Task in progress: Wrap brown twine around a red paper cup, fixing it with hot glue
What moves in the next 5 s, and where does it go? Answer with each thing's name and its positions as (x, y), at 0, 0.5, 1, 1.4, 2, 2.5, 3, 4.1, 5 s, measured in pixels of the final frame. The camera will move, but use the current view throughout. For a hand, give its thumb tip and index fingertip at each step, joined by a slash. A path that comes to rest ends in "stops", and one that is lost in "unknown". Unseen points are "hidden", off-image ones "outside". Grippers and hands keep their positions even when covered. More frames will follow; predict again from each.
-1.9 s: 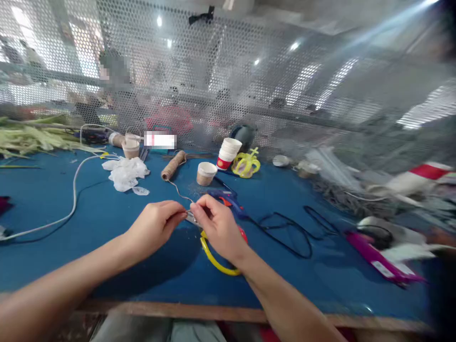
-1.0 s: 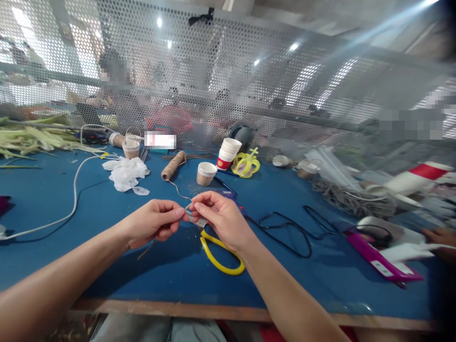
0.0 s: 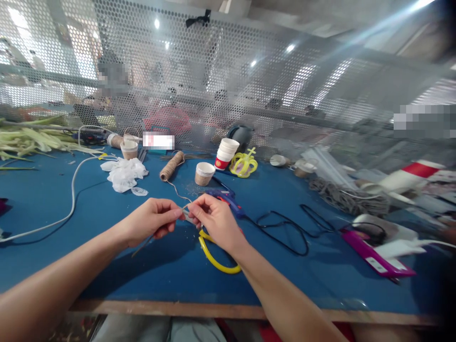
short twine handle piece: (170, 220) (156, 209) (157, 213) (157, 212) (169, 220) (172, 215) (174, 215) (179, 199) (184, 201)
twine-wrapped paper cup: (204, 174) (204, 174) (204, 174) (190, 174) stops
left hand: (186, 210)/(183, 221) (175, 197)/(172, 205) (176, 198)/(172, 206) (174, 196)/(171, 205) (185, 207)/(184, 219) (185, 209)/(185, 219) (184, 209)/(185, 219) (174, 203)/(176, 206) (182, 206)/(183, 214)
right hand: (188, 203)/(193, 212) (232, 238)/(249, 258) (209, 178)/(209, 166) (194, 174)/(194, 175) (181, 203)/(187, 208) (198, 188)/(191, 204) (190, 195)/(193, 205) (186, 201)/(186, 206) (191, 199)/(190, 199)

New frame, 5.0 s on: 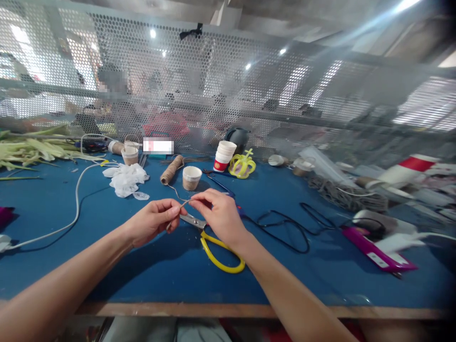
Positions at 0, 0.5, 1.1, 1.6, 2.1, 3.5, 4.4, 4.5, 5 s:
short twine handle piece: (184, 203) (186, 199) (189, 202) (188, 209) (188, 215) (190, 212) (188, 215) (190, 209) (180, 209)
left hand: (183, 208)/(184, 215) (179, 208)/(182, 209) (177, 211)/(174, 220) (182, 216)/(181, 223) (186, 216)/(186, 234) (184, 223)/(182, 231) (187, 224)/(186, 232) (185, 215)/(181, 225) (175, 200)/(179, 202)
right hand: (191, 201)/(190, 201) (191, 204)/(188, 208) (205, 206)/(208, 220) (204, 210)/(196, 220) (195, 226)/(196, 227) (195, 212)/(191, 214) (189, 214)/(184, 218) (192, 212)/(187, 205) (189, 213)/(186, 213)

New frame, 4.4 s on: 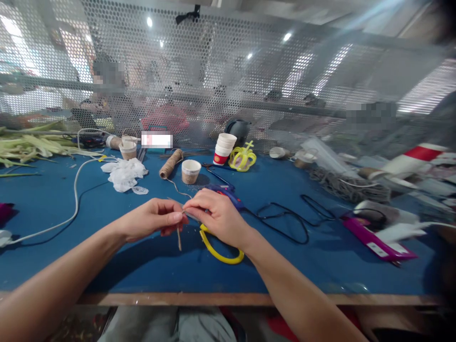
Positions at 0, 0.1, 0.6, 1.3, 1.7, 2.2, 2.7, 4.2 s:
short twine handle piece: (187, 208) (188, 202) (178, 202) (181, 206) (186, 226) (184, 229) (182, 230) (177, 209)
left hand: (186, 217)/(185, 225) (183, 208)/(179, 218) (173, 194)/(177, 195) (180, 196)/(180, 202) (193, 219)/(193, 227) (193, 216)/(192, 226) (190, 209)/(187, 225) (168, 183)/(173, 190)
right hand: (187, 207)/(183, 211) (190, 205)/(185, 198) (188, 206)/(184, 206) (205, 197)/(196, 199) (190, 202)/(192, 202) (189, 204)/(190, 203) (188, 201)/(188, 203) (190, 198)/(190, 205)

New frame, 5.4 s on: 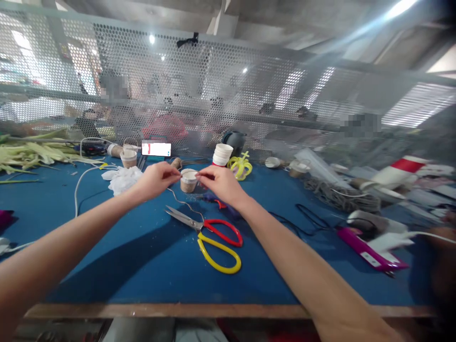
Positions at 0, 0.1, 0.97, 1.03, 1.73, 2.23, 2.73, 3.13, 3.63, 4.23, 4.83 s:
short twine handle piece: (189, 176) (191, 161) (191, 162) (191, 163) (190, 163) (190, 163) (191, 163) (190, 160) (183, 179) (180, 202) (179, 215)
twine-wrapped paper cup: (188, 181) (188, 181) (188, 181) (188, 181) (188, 181) (188, 181) (188, 181) (185, 182) (178, 201) (177, 228) (178, 236)
left hand: (179, 179)/(179, 179) (181, 166)/(183, 168) (185, 169)/(185, 165) (185, 169)/(185, 165) unknown
right hand: (197, 178)/(194, 179) (198, 168)/(195, 169) (195, 169)/(195, 167) (195, 169)/(195, 167) (194, 171)/(194, 167) (193, 172)/(194, 168) (193, 174)/(195, 172) (194, 175)/(194, 177) (192, 196)/(187, 197) (192, 197)/(189, 211) (183, 213)/(187, 224)

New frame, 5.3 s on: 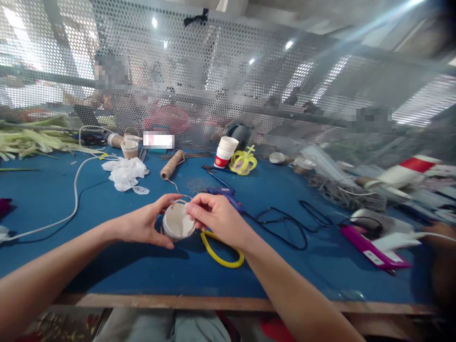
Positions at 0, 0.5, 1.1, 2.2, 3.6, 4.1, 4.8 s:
short twine handle piece: (182, 197) (205, 177) (174, 203) (169, 196) (169, 201) stops
twine-wrapped paper cup: (178, 222) (162, 189) (160, 183) stops
left hand: (173, 241)/(182, 198) (166, 198)/(161, 174) (175, 199)/(170, 209) (174, 196)/(172, 199) (174, 200)/(172, 204) stops
right hand: (185, 205)/(189, 215) (207, 183)/(207, 191) (182, 205)/(179, 205) (212, 200)/(211, 205) (217, 210)/(213, 214) (218, 211)/(218, 216) (214, 211)/(216, 209)

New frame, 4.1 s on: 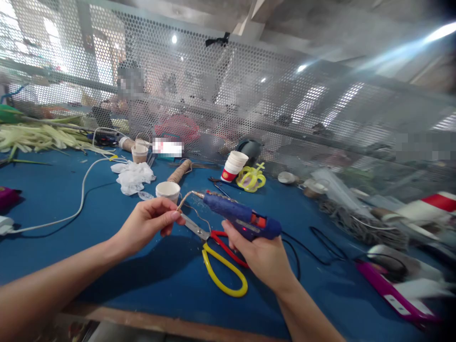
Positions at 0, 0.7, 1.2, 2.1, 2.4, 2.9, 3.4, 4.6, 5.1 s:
blue hot glue gun: (241, 216) (234, 219) (236, 218) (242, 214) (251, 212) (250, 224) stops
left hand: (182, 212)/(177, 216) (182, 212)/(177, 216) (182, 213)/(178, 217) (179, 210)/(175, 214) (169, 198)/(168, 200) (170, 201)/(170, 203) stops
right hand: (225, 230)/(223, 234) (221, 229)/(222, 227) (221, 228)/(221, 224) (224, 221)/(226, 235) (230, 219)/(227, 227) (228, 226)/(231, 238) (227, 225)/(226, 227) stops

